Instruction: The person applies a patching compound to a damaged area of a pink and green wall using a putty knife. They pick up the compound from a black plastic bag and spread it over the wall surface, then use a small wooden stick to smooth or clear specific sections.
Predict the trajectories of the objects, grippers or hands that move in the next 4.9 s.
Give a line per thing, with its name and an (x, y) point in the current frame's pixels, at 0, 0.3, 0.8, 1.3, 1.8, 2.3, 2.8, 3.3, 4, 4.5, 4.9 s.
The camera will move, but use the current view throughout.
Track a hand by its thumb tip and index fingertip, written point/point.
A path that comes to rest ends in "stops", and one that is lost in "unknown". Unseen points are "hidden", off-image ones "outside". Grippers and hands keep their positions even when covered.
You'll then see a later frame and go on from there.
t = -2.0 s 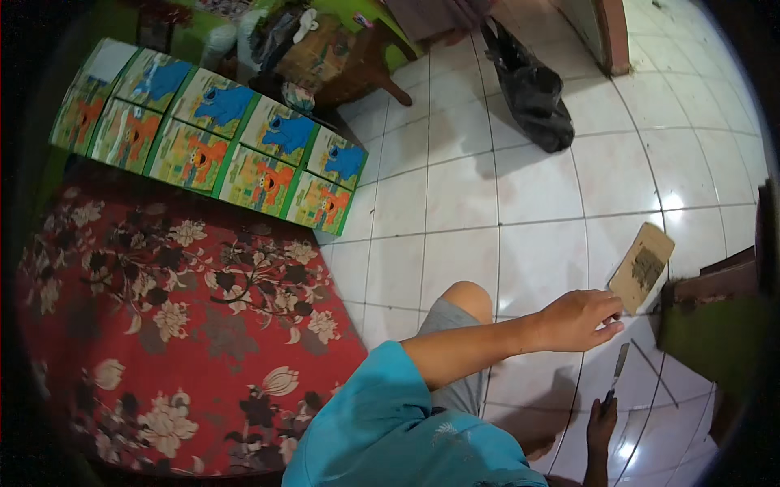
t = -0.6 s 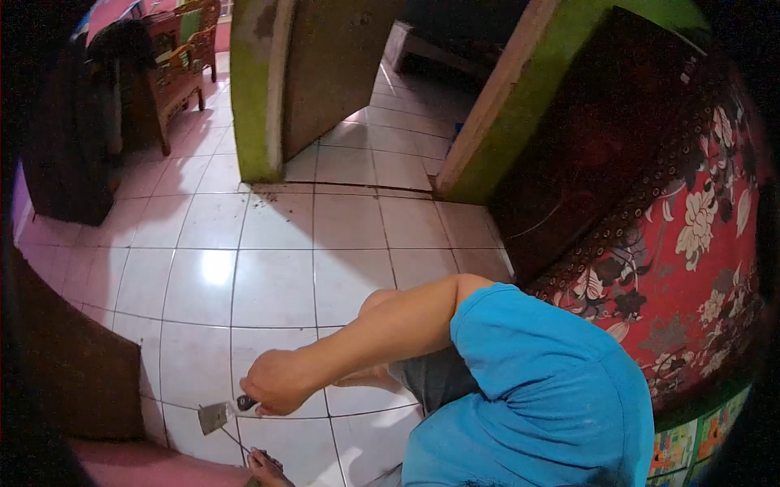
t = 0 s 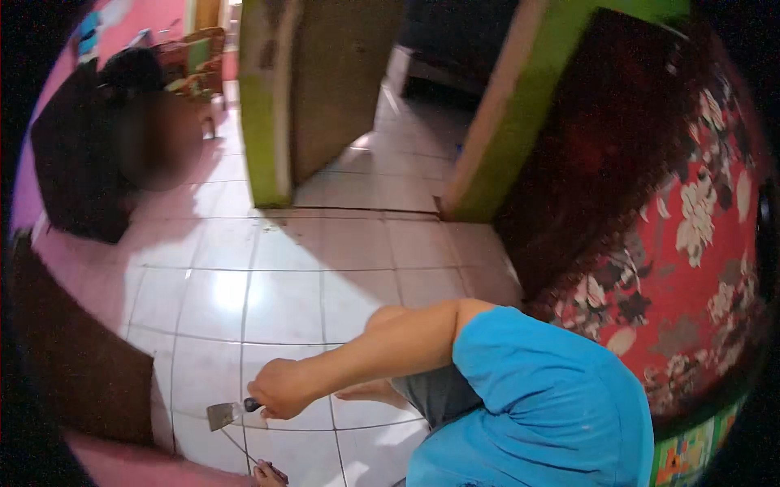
putty knife with black handle: (235, 410) (255, 418) outside (292, 475) (297, 481) outside outside outside outside hidden hidden
thin wooden stick: (244, 450) (240, 438) (255, 465) stops
left hand: (263, 459)/(270, 462) (273, 474)/(282, 478) outside unknown
right hand: (273, 414)/(274, 394) (281, 422)/(283, 400) (289, 479)/(278, 463) (301, 463)/(290, 449) (304, 467)/(292, 450) (298, 480)/(284, 462) outside outside outside outside outside

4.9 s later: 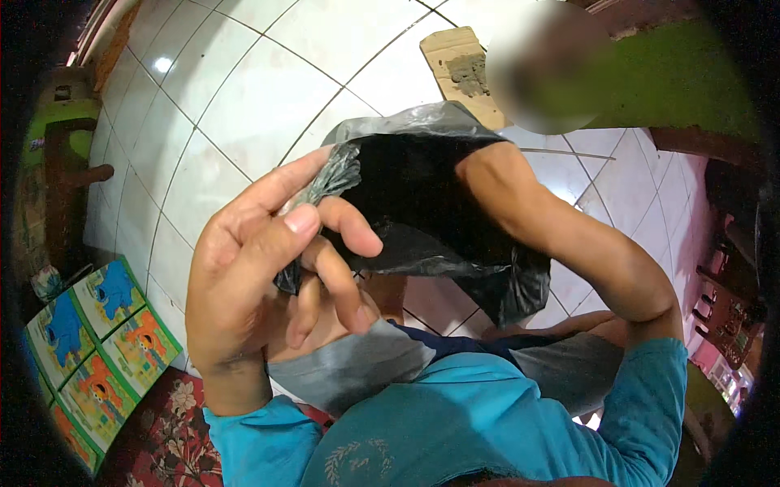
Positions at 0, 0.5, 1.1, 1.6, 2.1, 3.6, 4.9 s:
black plastic bag: (420, 201) (441, 199) (470, 206) (462, 207) (449, 212) (441, 211) (440, 205)
left hand: (297, 198)/(333, 160) (347, 144)/(340, 110) (411, 133)/(385, 63) (396, 125)/(378, 56) (380, 140)/(361, 60) (401, 129)/(368, 58) (399, 123)/(363, 51)
right hand: (473, 182)/(468, 174) (480, 201)/(468, 191) (477, 188)/(460, 167) (477, 178)/(457, 152) (480, 187)/(460, 160) (465, 170)/(452, 145) (471, 182)/(461, 154)

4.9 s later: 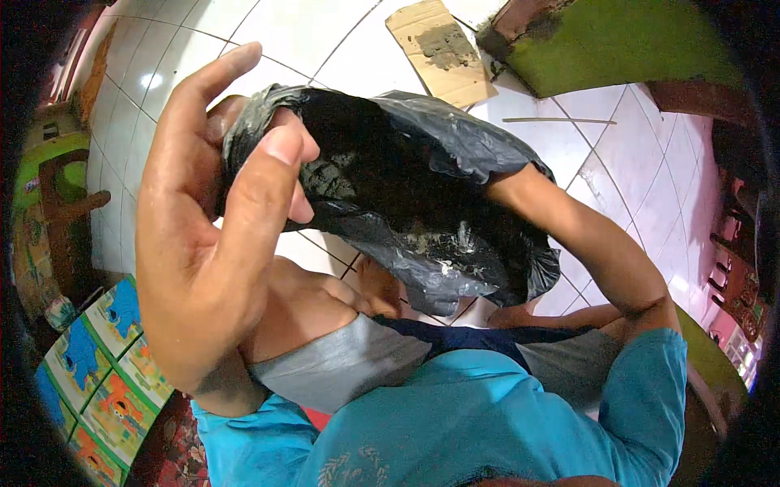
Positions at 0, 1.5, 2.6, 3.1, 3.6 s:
putty knife with black handle: hidden (560, 168) (683, 129) (686, 111) (688, 123)
black plastic bag: (400, 195) (422, 193) (453, 197) stops
left hand: (278, 123)/(254, 51) (229, 97)/(217, 48) (528, 155)/(555, 99) (579, 94)/(579, 23) unknown
right hand: (451, 161)/(436, 133) (626, 191)/(592, 173) (703, 164)/(696, 165) (711, 151)/(703, 149) (706, 153)/(698, 150)

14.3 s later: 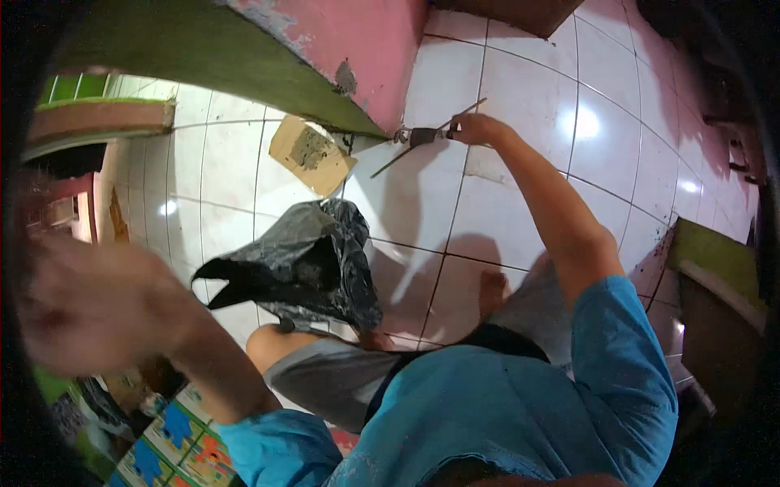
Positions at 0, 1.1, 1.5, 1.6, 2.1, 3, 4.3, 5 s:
putty knife with black handle: (436, 134) (453, 119) (420, 112) (418, 116) (382, 126) (356, 127) (372, 137) (361, 131)
left hand: (92, 272)/(64, 216) (359, 348)/(361, 314) (349, 348)/(353, 316) (348, 346)/(350, 314) (343, 347)/(344, 316) (342, 340)/(342, 307) (353, 338)/(353, 302) (354, 339)/(353, 303)
right hand: (461, 137)/(463, 132) (470, 143)/(471, 138) (431, 156)/(438, 144) (425, 161)/(432, 150) (376, 172)/(389, 159) (343, 173)/(359, 153) (367, 189)/(383, 170) (355, 182)/(371, 163)

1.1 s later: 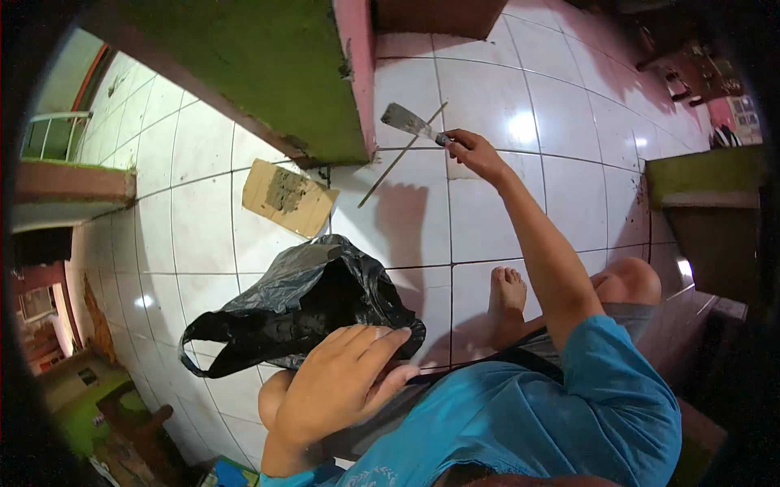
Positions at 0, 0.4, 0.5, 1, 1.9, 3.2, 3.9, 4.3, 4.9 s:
putty knife with black handle: (420, 129) (404, 106) (404, 109) (371, 124) (345, 128) (364, 136) (354, 127) (371, 120) (372, 123)
left hand: (414, 377)/(405, 335) (399, 383)/(392, 344) (396, 382)/(388, 343) (390, 385)/(381, 348) (385, 379)/(373, 340) (398, 371)/(386, 330) stops
right hand: (443, 147)/(441, 144) (426, 145)/(427, 136) (422, 151)/(423, 142) (375, 174)/(384, 159) (338, 183)/(353, 156) (369, 194)/(381, 170) (357, 185)/(370, 160) (373, 175)/(383, 155) (369, 172)/(376, 158)

